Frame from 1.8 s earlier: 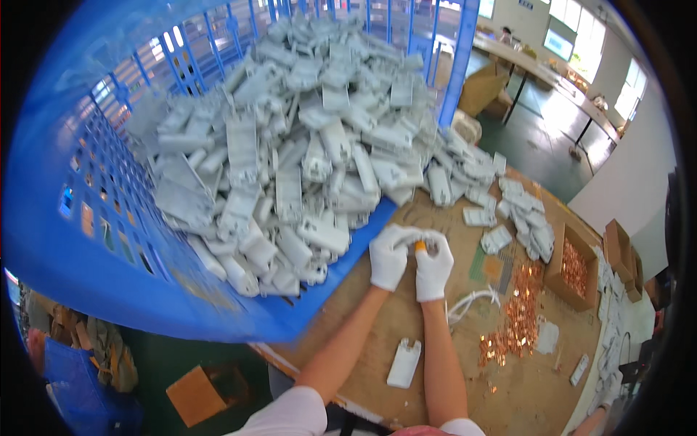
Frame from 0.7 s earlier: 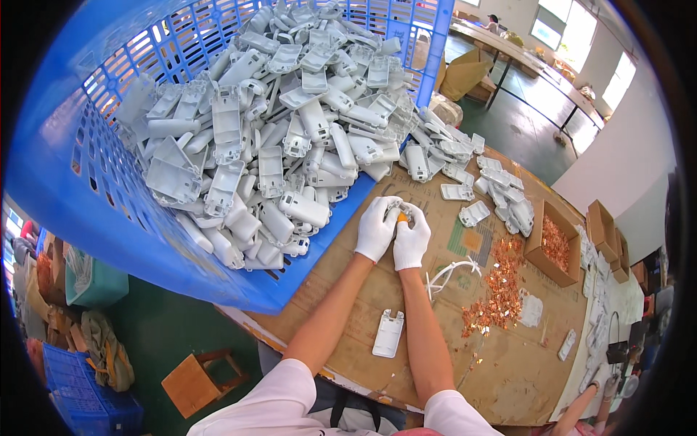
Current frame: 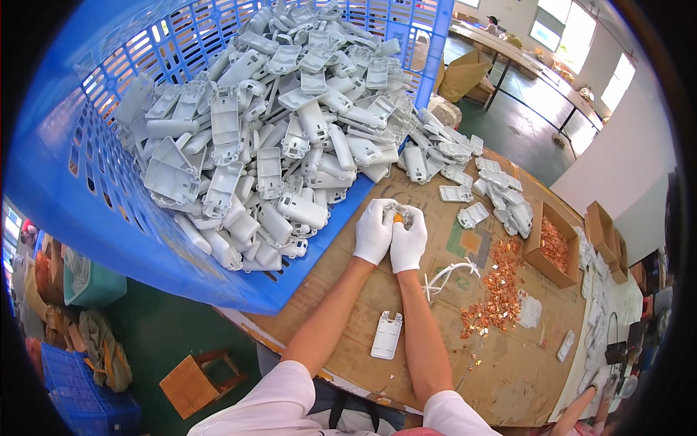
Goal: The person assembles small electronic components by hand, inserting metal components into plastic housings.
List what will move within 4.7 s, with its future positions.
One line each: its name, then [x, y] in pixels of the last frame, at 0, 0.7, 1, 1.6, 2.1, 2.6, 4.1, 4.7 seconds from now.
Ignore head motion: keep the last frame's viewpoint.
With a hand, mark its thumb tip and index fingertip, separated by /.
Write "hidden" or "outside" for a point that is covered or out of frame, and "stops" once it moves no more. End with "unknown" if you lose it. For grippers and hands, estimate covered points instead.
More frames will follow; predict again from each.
white plastic housing: [394, 214] [382, 206] [381, 206] [387, 206] [381, 205] [376, 205] [366, 193] hidden
left hand: [393, 209]/[391, 204] [372, 197]/[385, 192] [371, 197]/[384, 194] [375, 197]/[384, 194] [369, 199]/[375, 194] [365, 196]/[372, 192] [363, 195]/[368, 184] [359, 246]/[371, 227]
right hand: [397, 221]/[402, 208] [389, 226]/[387, 206] [388, 227]/[385, 208] [387, 224]/[384, 203] [379, 224]/[379, 213] [374, 223]/[378, 216] [368, 208]/[369, 196] [504, 278]/[504, 261]

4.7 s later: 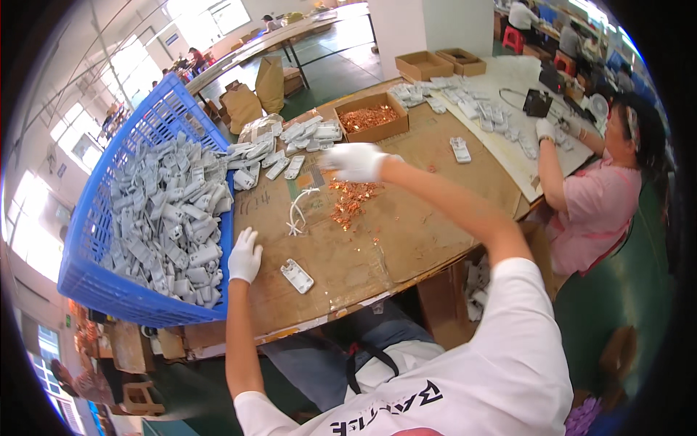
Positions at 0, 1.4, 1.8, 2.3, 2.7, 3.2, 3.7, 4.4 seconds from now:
white plastic housing: [277, 168] [277, 168] [277, 168] [276, 167] [278, 200] [282, 246] [276, 258] [268, 276]
white plastic housing: [294, 167] [294, 167] [294, 167] [295, 165] [277, 191] [255, 226] [278, 262] [278, 262]
pile of copper contacts: [352, 196] [352, 196] [355, 191] [339, 205] [346, 202] stops
bunch of white plastic housings: hidden hidden hidden hidden hidden hidden [183, 209] [247, 231]
left hand: [259, 248]/[255, 233] [281, 185]/[275, 171] [280, 182]/[273, 171] [300, 183]/[300, 167] [292, 182]/[289, 190] [279, 228]/[278, 239] [271, 277]/[276, 293] [277, 270]/[274, 289]
right hand: [332, 174]/[325, 167] [384, 182]/[379, 173] [343, 173]/[331, 162] [363, 204]/[341, 198] [372, 183]/[362, 183] [319, 180]/[309, 176] [189, 217]/[180, 203] [258, 229]/[253, 235]

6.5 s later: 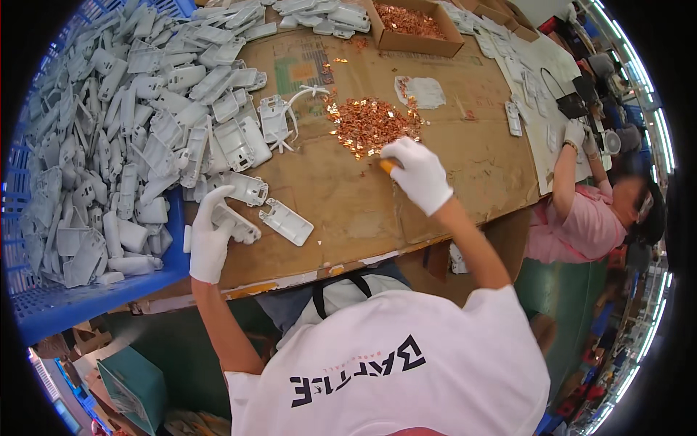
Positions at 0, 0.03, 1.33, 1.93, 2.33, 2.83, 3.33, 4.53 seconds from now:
white plastic housing: [235, 222] [241, 220] [323, 222] [350, 292] [356, 295] [486, 118] [493, 113] [493, 113]
white plastic housing: [244, 189] [244, 189] [244, 189] [244, 189] [244, 189] [256, 187] [246, 172] [347, 233]
left hand: [224, 216]/[227, 193] [229, 216]/[231, 193] [331, 230]/[321, 207] [352, 290]/[350, 282] [355, 293]/[350, 288] [248, 181]/[260, 164] [254, 178]/[246, 164] [351, 242]/[346, 221]
right hand: [383, 161]/[384, 155] [387, 171]/[388, 165] [334, 215]/[331, 199] [365, 291]/[357, 276] [367, 302]/[354, 271] [494, 112]/[497, 96] [408, 154]/[406, 148] [349, 232]/[349, 221]

